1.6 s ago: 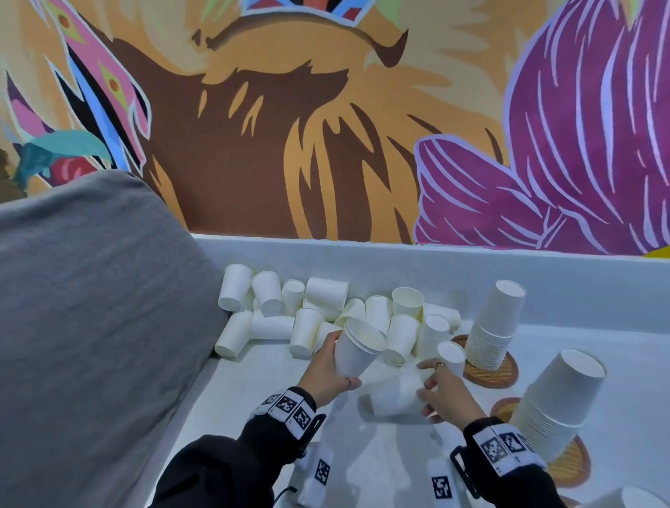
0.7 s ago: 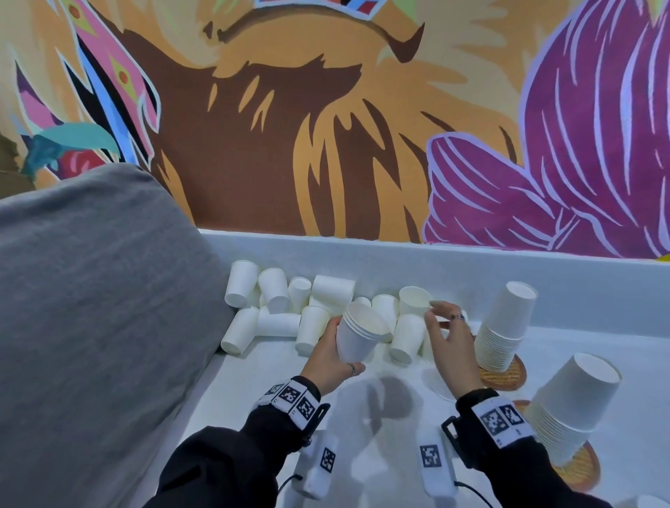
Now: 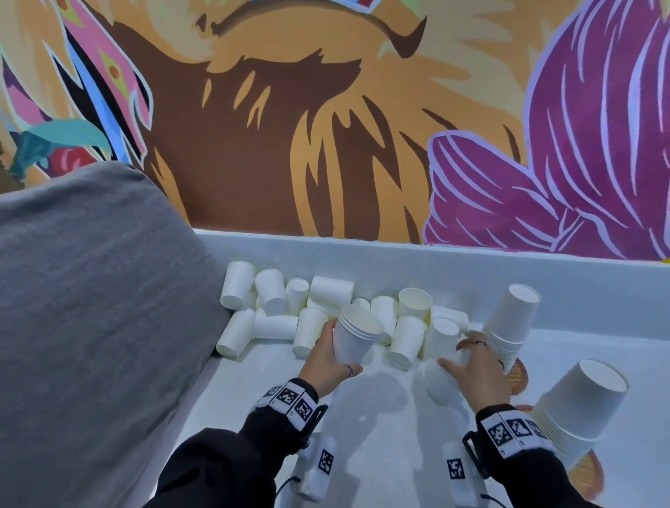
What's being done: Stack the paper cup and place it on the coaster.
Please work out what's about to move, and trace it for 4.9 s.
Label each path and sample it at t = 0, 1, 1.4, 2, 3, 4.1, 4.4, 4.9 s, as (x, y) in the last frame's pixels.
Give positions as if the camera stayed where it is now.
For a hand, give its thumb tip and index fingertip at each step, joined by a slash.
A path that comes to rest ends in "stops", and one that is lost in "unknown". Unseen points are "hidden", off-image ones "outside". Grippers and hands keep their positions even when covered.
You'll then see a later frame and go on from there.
stack of white paper cups: (356, 334) (364, 329) (362, 327) (347, 319) (357, 316) (383, 323) (404, 325) (425, 331)
white paper cup: (445, 377) (431, 294) (366, 310) hidden hidden hidden hidden hidden
white paper cup: (441, 338) (441, 338) (441, 338) (441, 325) (376, 278) (404, 287) (445, 290) (517, 308)
left hand: (364, 364)/(348, 321) (371, 364)/(356, 319) (370, 360)/(357, 320) (356, 349)/(339, 311) (365, 347)/(350, 303) (393, 354)/(382, 303) (417, 357)/(404, 304) (437, 366)/(426, 311)
right hand: (438, 359)/(459, 344) (409, 315)/(470, 269) (375, 318)/(370, 300) (426, 337)/(445, 315) (386, 295)/(414, 274) (390, 301)/(443, 253) (415, 302)/(479, 245) (442, 317)/(508, 250)

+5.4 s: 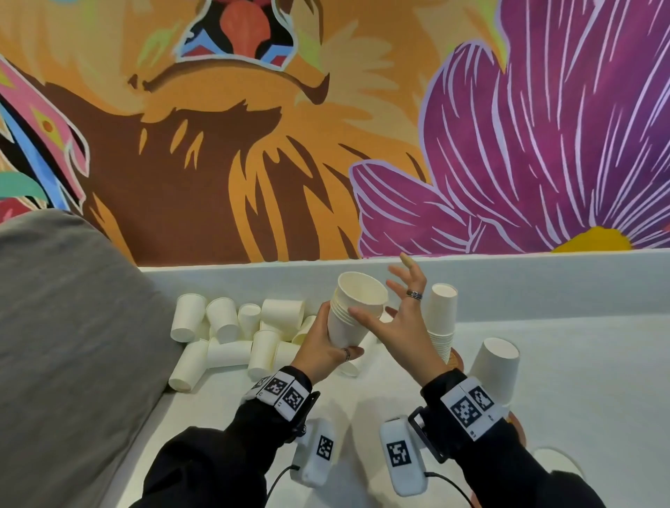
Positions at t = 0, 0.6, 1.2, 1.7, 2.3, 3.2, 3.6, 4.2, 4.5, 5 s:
stack of white paper cups: (354, 311) (407, 317) (493, 342) (578, 426) (638, 495) (560, 487) (560, 487) hidden hidden hidden
white paper cup: (287, 354) (287, 354) (287, 354) (287, 354) (287, 354) (287, 354) (287, 354) (304, 362) (309, 369) (301, 348)
white paper cup: (356, 351) (356, 351) (356, 351) (356, 351) (356, 351) (356, 351) (356, 351) (352, 349) (354, 353) (341, 348)
left hand: (362, 349)/(346, 303) (414, 326)/(406, 290) (447, 323)/(428, 300) (534, 398)/(504, 341) (586, 484)/(560, 407) (402, 370)/(392, 353) (309, 340)/(308, 329) (294, 372)/(305, 341) (300, 380)/(312, 350) (300, 364)/(304, 333)
right hand: (350, 305)/(400, 253) (409, 273)/(416, 254) (494, 348)/(499, 298) (549, 460)/(521, 377) (576, 369)/(567, 362) (443, 290)/(437, 284) (360, 292)/(358, 290) (338, 347)/(350, 328) (348, 363)/(354, 329) (346, 364)/(345, 329)

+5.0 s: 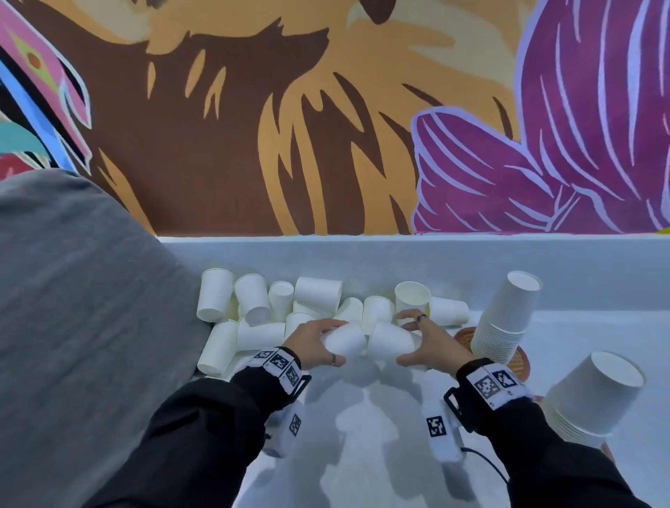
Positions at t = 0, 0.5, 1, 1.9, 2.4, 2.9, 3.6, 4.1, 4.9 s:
white paper cup: (344, 340) (328, 352) (349, 351) (330, 304) (336, 309) (343, 314) (330, 298) (324, 297) (330, 295)
white paper cup: (390, 341) (382, 343) (359, 326) hidden hidden hidden hidden hidden hidden
white paper cup: (412, 297) (412, 297) (412, 297) (410, 314) (368, 306) (362, 311) hidden hidden hidden
white paper cup: hidden hidden hidden hidden hidden hidden (402, 337) (406, 315) (381, 290)
left hand: (344, 359)/(347, 322) (336, 311)/(333, 308) (354, 327)/(343, 316) (329, 302)/(316, 293) (344, 298)/(330, 286) (355, 313)/(343, 292) (326, 297)/(311, 278) (319, 293)/(305, 274) (328, 285)/(319, 271)
right hand: (397, 361)/(395, 320) (381, 339)/(379, 317) (359, 323)/(361, 309) (390, 299)/(410, 274) (362, 325)/(353, 268) (348, 337)/(345, 277) (394, 319)/(407, 305) (407, 340)/(419, 303) (412, 276)/(415, 264)

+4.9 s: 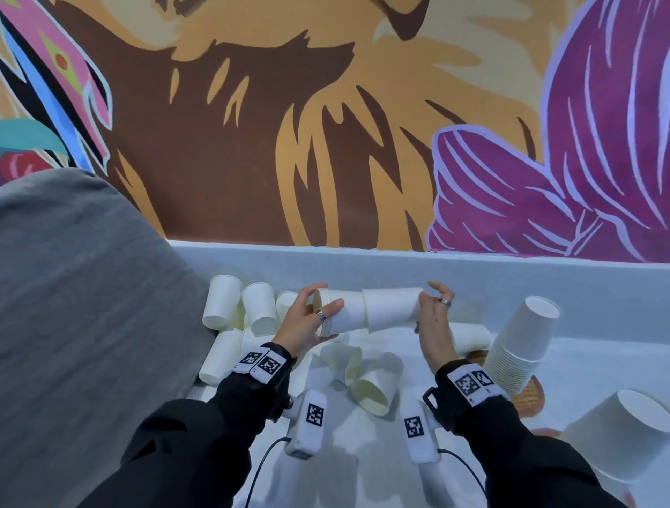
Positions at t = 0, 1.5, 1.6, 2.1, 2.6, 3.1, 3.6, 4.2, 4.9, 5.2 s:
white paper cup: (340, 311) (354, 303) (365, 300) (357, 299) (348, 303) (354, 297) (386, 277) (557, 245) (559, 286) (537, 313)
white paper cup: hidden (404, 297) (380, 298) hidden hidden hidden hidden hidden hidden hidden
white paper cup: (470, 337) (470, 337) (470, 337) (452, 335) (424, 336) (402, 293) (423, 281) hidden hidden hidden
left hand: (339, 300)/(330, 285) (355, 298)/(344, 278) (359, 298)/(347, 278) (348, 295)/(335, 277) (339, 300)/(325, 283) (346, 292)/(334, 274) (378, 268)/(373, 258) (560, 299)/(543, 254) (580, 336)/(536, 293) (536, 345)/(504, 311)
right hand: (425, 295)/(429, 283) (425, 272)/(447, 268) (406, 279)/(417, 272) (434, 337)/(450, 319) (428, 353)/(429, 313) (409, 315)/(405, 266) (404, 302)/(406, 216) (593, 221)/(605, 175) (578, 272)/(573, 236) (568, 301)/(552, 270)

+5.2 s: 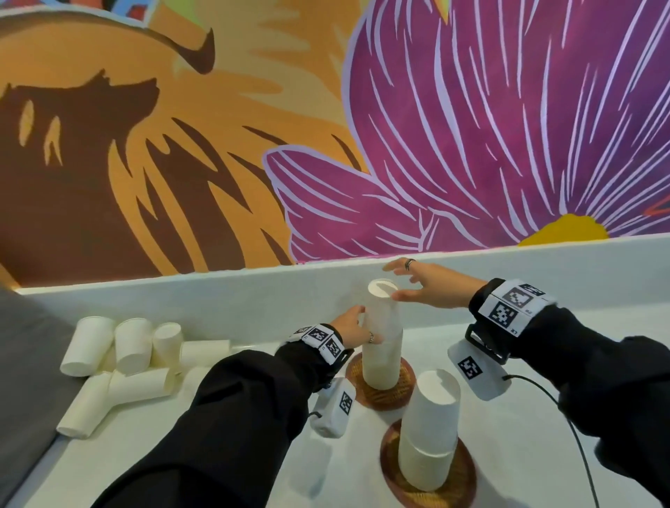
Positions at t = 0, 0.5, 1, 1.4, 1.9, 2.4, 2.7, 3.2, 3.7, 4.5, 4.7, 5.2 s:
white paper cup: (203, 387) (203, 387) (203, 387) (196, 388) (228, 386) (224, 370) (183, 348) (130, 333) (138, 335) (166, 307) (186, 295) (307, 298)
white paper cup: (204, 441) (204, 441) (204, 441) (194, 444) (254, 383) (217, 352) (188, 334) hidden hidden hidden hidden hidden
white paper cup: (204, 355) (204, 355) (204, 355) (204, 355) (204, 355) (204, 355) (200, 357) (194, 361) (209, 322) (176, 284) hidden hidden
left hand: (382, 340)/(364, 311) (250, 340)/(242, 322) (136, 393)/(151, 382) (173, 404)/(179, 372) (215, 401)/(233, 357) (221, 394)/(222, 345) (187, 371)/(175, 331) (140, 351)/(116, 317) (147, 356)/(115, 310) (182, 330)/(149, 275) (200, 325)/(171, 258) (301, 330)/(293, 284)
right hand: (390, 296)/(384, 268) (302, 278)/(304, 245) (201, 372)/(200, 355) (210, 426)/(217, 408) (272, 361)/(273, 356) (237, 351)/(228, 346) (212, 326)/(209, 324) (186, 377)/(190, 338) (199, 337)/(207, 300) (153, 293)/(186, 268) (160, 288)/(205, 240) (324, 319)/(323, 254)

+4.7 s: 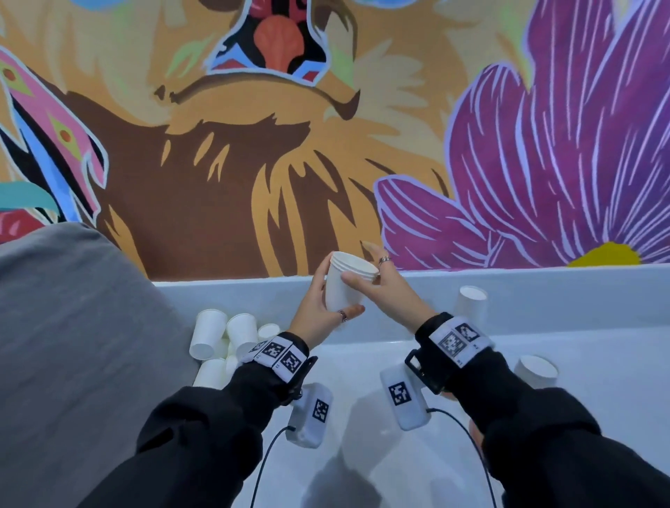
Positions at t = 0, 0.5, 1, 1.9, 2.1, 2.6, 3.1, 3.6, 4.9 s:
white paper cup: (348, 283) (457, 286) (525, 337) (532, 381) (532, 381) hidden hidden hidden hidden
white paper cup: (207, 334) (207, 334) (207, 334) (207, 334) (207, 334) (207, 334) (210, 326) (218, 327) (242, 319)
white paper cup: (243, 334) (243, 334) (243, 334) (243, 334) (243, 334) (243, 334) (243, 334) (245, 330) (247, 268)
left hand: (362, 306)/(336, 254) (460, 307)/(446, 275) (542, 335)/(516, 296) (513, 390)/(489, 344) (447, 371)/(426, 338) (272, 371)/(258, 349) (214, 341)/(198, 322) (223, 339)/(204, 316) (246, 345)/(231, 311)
right hand: (344, 274)/(363, 242) (482, 299)/(468, 254) (539, 377)/(519, 319) (549, 287)/(541, 282) (503, 276)/(495, 267) (320, 323)/(321, 307) (249, 337)/(262, 322) (236, 343)/(251, 315) (243, 292)/(270, 271)

